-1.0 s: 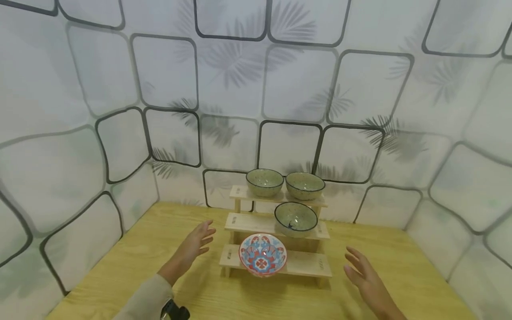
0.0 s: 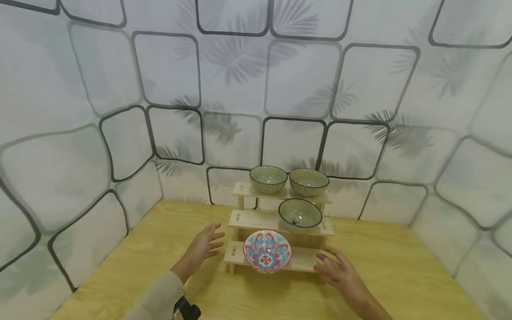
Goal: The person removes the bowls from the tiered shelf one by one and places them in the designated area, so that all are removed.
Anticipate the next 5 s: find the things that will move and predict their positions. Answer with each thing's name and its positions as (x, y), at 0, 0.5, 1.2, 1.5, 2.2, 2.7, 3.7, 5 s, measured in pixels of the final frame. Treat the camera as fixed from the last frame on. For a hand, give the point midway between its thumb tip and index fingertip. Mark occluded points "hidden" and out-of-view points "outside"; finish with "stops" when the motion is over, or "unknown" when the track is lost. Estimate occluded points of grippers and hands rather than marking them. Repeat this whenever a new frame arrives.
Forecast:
left hand: (219, 222) (223, 216) (227, 211) (230, 211) (234, 216) stops
right hand: (323, 251) (311, 252) (297, 254) (293, 255) (284, 254) (282, 255) (278, 263) (278, 270)

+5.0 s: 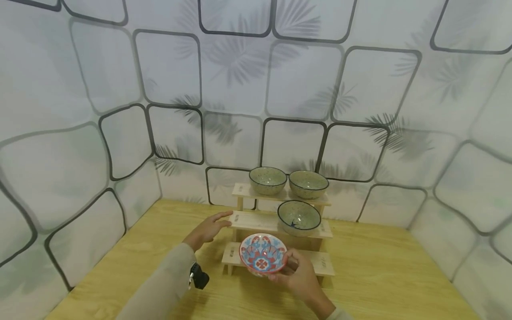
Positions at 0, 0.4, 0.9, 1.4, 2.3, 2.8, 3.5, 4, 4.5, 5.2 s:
red and blue patterned bowl: (263, 254) (260, 258) (255, 265) (248, 278) (241, 291) (239, 294) stops
right hand: (277, 272) (275, 275) (271, 283) (266, 292) (260, 305) (259, 309) (254, 307) (262, 281) (289, 247) (326, 221)

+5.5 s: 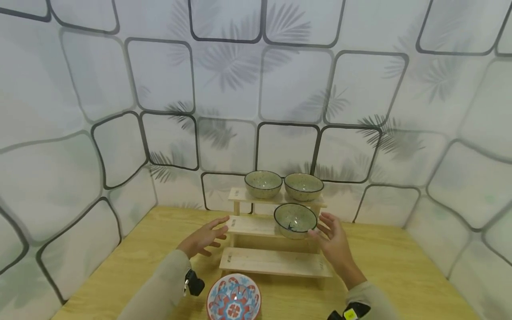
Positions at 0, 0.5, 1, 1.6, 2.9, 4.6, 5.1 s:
green bowl with dark rim: (295, 220) (295, 220) (296, 223) (297, 235) (288, 281) hidden (288, 302)
right hand: (315, 221) (302, 231) (303, 236) (307, 252) (304, 299) unknown

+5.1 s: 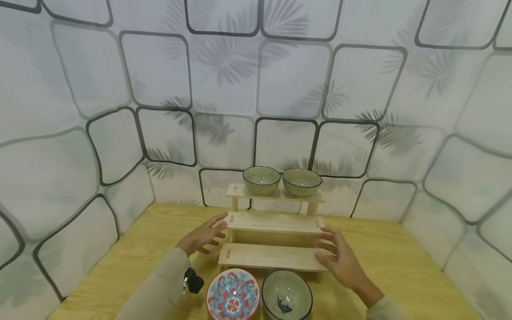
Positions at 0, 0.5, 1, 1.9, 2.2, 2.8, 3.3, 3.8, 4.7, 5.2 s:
green bowl with dark rim: (302, 182) (302, 182) (302, 182) (307, 186) (311, 190) (321, 210) (328, 238) (333, 264) hidden hidden
right hand: (317, 239) (318, 197) (309, 186) (312, 194) (316, 199) (329, 223) (340, 257) (348, 281) unknown

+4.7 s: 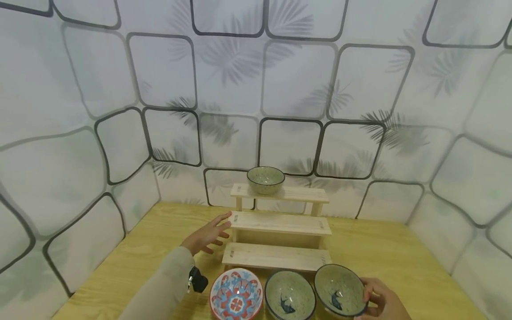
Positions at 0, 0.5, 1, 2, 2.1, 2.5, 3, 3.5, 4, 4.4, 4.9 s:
green bowl with dark rim: hidden hidden (340, 296) (326, 296) stops
green bowl with dark rim: (266, 180) (266, 180) (266, 180) (266, 180) (266, 180) (266, 180) (265, 180) (266, 181) (281, 190) (302, 206) (339, 235)

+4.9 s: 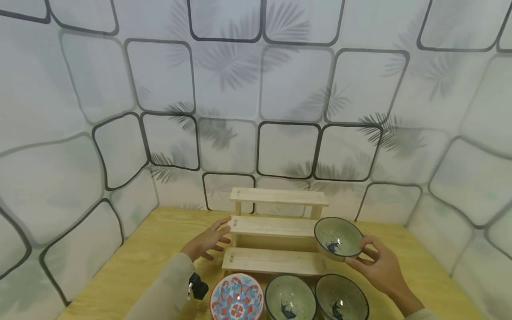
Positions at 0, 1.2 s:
green bowl with dark rim: (339, 238) (394, 296)
right hand: (352, 254) (416, 314)

